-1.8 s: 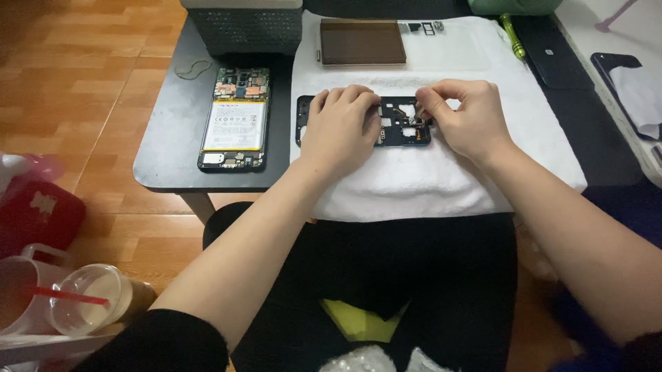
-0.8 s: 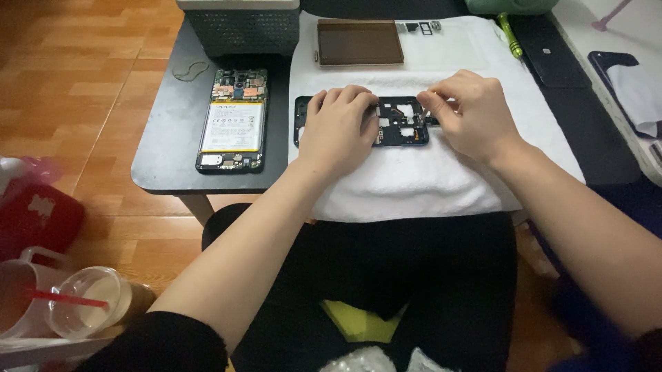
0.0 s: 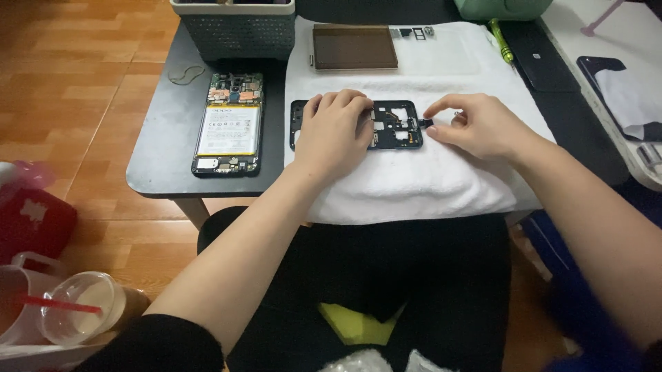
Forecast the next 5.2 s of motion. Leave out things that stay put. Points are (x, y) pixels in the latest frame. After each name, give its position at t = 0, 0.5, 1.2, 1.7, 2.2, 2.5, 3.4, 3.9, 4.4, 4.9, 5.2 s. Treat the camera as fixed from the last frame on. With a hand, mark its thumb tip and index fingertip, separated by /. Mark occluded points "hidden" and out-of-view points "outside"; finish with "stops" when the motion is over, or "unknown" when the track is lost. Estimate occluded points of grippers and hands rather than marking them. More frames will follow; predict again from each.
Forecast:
small black phone module: (425, 123) (442, 113) (423, 94) (428, 90) (444, 55) (444, 56) (445, 40) (443, 33) stops
thin metal screwdriver bit: (458, 116) (475, 111) (458, 91) (464, 86) (476, 73) (485, 69) hidden hidden hidden hidden hidden
left hand: (366, 126)/(369, 108) (367, 126)/(370, 108) (415, 88)/(415, 95) (425, 88)/(422, 81) (432, 65)/(424, 57) (439, 69)/(427, 58) (430, 75)/(417, 70) (427, 74)/(416, 71) stops
right hand: (435, 133)/(431, 118) (453, 123)/(448, 115) (435, 97)/(430, 90) (439, 95)/(435, 85) (435, 75)/(431, 79) (448, 77)/(447, 77) (460, 46)/(456, 52) (454, 41)/(452, 50) (453, 42)/(452, 47) stops

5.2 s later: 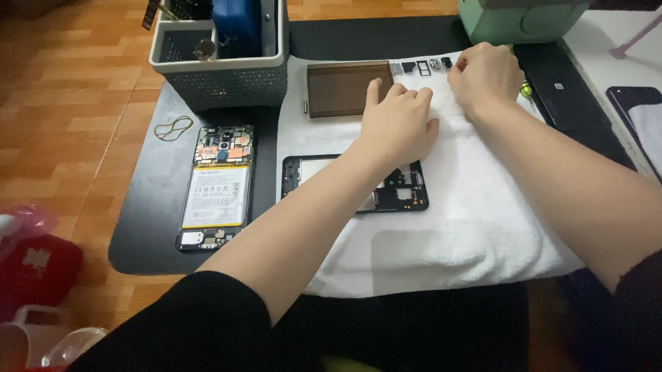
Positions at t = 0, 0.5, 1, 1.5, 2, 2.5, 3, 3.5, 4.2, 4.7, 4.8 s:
left hand: (431, 117)/(420, 112) (429, 118)/(420, 112) (429, 119)/(420, 112) (428, 120)/(421, 113) (430, 118)/(421, 112) (428, 117)/(420, 114) (430, 119)/(421, 114) (429, 119)/(421, 112) (402, 119)/(410, 95) (370, 167)/(372, 151) (371, 168)/(371, 153)
right hand: (462, 72)/(457, 77) (459, 70)/(458, 71) (444, 68)/(457, 73) (445, 68)/(455, 72) (446, 71)/(454, 72) (445, 70)/(454, 70) (445, 69)/(455, 67) (446, 69)/(454, 67) (451, 124)/(449, 147) (427, 163)/(423, 156) (424, 169)/(422, 168)

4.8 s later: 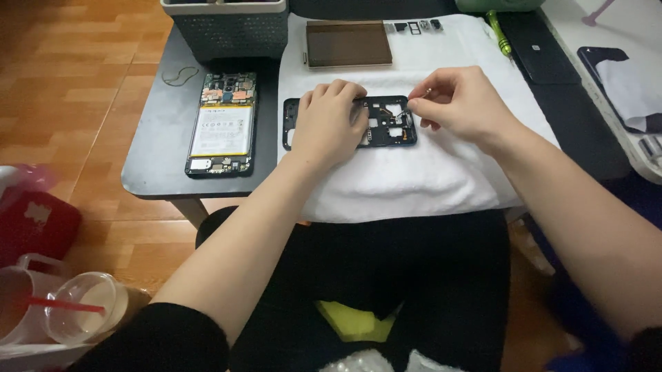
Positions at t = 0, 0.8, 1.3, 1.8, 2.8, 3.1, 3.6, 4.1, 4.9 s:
thin metal screwdriver bit: (411, 106) (408, 95) (399, 113) (395, 112) (389, 110) (394, 115) (396, 114) (406, 114) (443, 116)
left hand: (365, 109)/(365, 97) (362, 113)/(363, 95) (361, 116)/(362, 96) (362, 115)/(363, 96) (360, 117)/(363, 98) (361, 117)/(363, 98) (361, 117)/(363, 98) (362, 117)/(364, 98) (395, 117)/(399, 118)
right hand: (412, 104)/(410, 105) (404, 93)/(404, 101) (401, 95)/(414, 113) (388, 90)/(424, 109) (396, 101)/(393, 105) (404, 111)/(393, 105) (397, 99)/(393, 100) (410, 105)/(405, 102) (436, 105)/(436, 95)

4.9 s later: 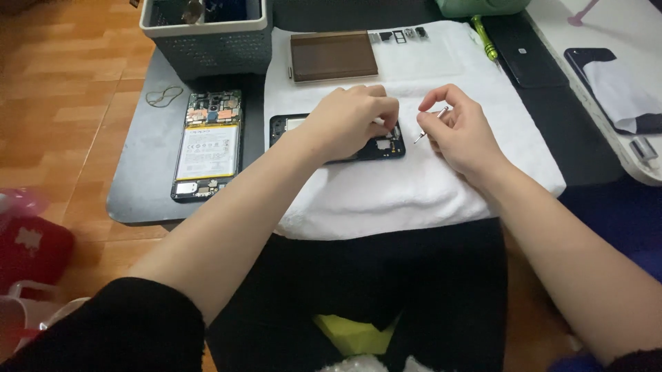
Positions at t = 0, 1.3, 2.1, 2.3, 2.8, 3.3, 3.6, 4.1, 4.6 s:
thin metal screwdriver bit: (428, 129) (426, 132) (427, 132) (427, 132) (426, 122) (418, 90) (424, 87) (428, 85) (422, 89)
tiny pale phone part: hidden hidden hidden (392, 130) (392, 101) (390, 86) (393, 89) (397, 91) (396, 103)
left hand: (380, 131)/(385, 132) (392, 140)/(390, 129) (389, 138)/(391, 129) (387, 136)/(392, 127) (386, 103)/(387, 103) (393, 87)/(384, 87) (393, 86)/(377, 89) (393, 91)/(391, 93) (393, 102)/(385, 93)
right hand: (421, 118)/(420, 108) (425, 129)/(418, 118) (428, 129)/(417, 120) (427, 129)/(416, 119) (437, 114)/(422, 104) (389, 92)/(399, 99) (392, 97)/(394, 98) (400, 97)/(396, 97) (403, 111)/(399, 103)

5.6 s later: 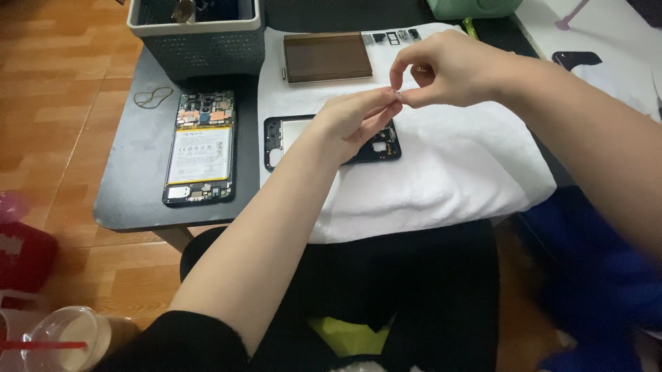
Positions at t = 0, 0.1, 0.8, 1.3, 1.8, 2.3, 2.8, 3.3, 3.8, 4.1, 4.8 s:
thin metal screwdriver bit: (422, 69) (423, 71) (408, 99) (445, 88) (443, 112) (443, 113) (443, 118) (445, 116) (444, 117) (444, 117) (448, 49)
tiny pale phone part: (398, 95) (398, 96) (409, 100) (416, 103) (415, 122) (416, 121) (417, 122) (417, 121) (417, 121) (417, 122) (424, 57)
left hand: (396, 94)/(398, 92) (397, 96)/(397, 95) (360, 89)/(390, 92) (349, 51)/(360, 35) (350, 56)/(391, 30) (348, 65)/(398, 17) (278, 54)/(320, 49) (349, 74)/(358, 81) (350, 72)/(363, 74) (353, 73)/(366, 76) (359, 108)/(362, 98)
right hand: (407, 97)/(400, 95) (404, 99)/(400, 98) (398, 112)/(390, 101) (419, 111)/(421, 106) (418, 129)/(421, 126) (419, 129)/(422, 126) (421, 130)/(424, 127) (421, 129)/(424, 126) (420, 129)/(424, 125) (420, 130)/(423, 125) (433, 63)/(430, 62)

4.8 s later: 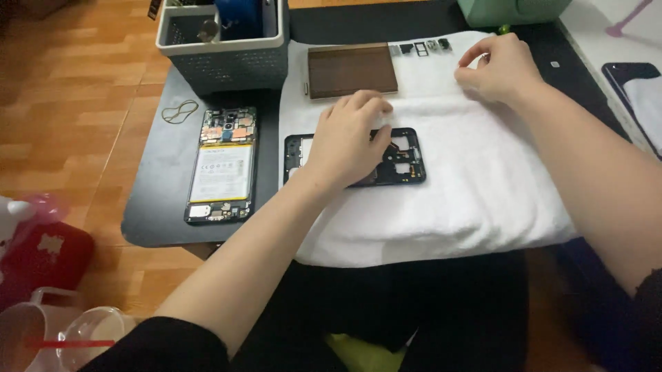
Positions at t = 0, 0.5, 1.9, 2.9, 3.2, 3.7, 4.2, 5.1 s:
thin metal screwdriver bit: (484, 60) (491, 59) (486, 66) (464, 56) (479, 40) (484, 34) (481, 30) hidden
left hand: (384, 126)/(388, 114) (379, 97)/(365, 77) (401, 143)/(407, 128) stops
right hand: (467, 75)/(463, 74) (461, 71)/(470, 73) (474, 68)/(461, 69) (474, 66)/(474, 75) (469, 43)/(456, 42) (461, 43)/(464, 44) (456, 39)/(463, 39) (494, 40)/(479, 30)

